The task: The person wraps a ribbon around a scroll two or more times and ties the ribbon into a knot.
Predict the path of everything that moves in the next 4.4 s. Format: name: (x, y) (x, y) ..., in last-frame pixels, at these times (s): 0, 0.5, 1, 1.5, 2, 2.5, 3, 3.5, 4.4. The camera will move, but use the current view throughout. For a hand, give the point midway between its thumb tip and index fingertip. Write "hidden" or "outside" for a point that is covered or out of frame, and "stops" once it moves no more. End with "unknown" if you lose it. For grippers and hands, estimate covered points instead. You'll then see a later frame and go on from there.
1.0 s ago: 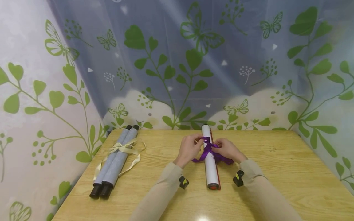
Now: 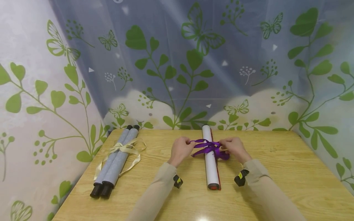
left hand: (192, 144) (192, 145) (186, 149) (181, 152) (179, 152) (179, 152) (183, 154) (186, 151) (199, 149)
right hand: (217, 141) (214, 143) (219, 144) (225, 144) (228, 146) (229, 147) (223, 149) (222, 150) (214, 148)

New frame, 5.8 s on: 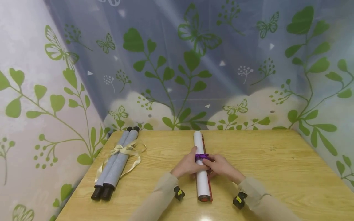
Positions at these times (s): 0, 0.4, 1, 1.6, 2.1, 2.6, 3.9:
white scroll with purple ribbon: (201, 165) (193, 165) (169, 157) (138, 148) (115, 140) (104, 145) (106, 152)
purple ribbon: (202, 158) (196, 160) (172, 152) (143, 146) (119, 140) (108, 145) (105, 152)
left hand: (201, 153) (191, 153) (172, 147) (145, 145) (125, 140) (113, 145) (111, 153)
right hand: (202, 157) (203, 153) (231, 148) (244, 145) (244, 144) unknown

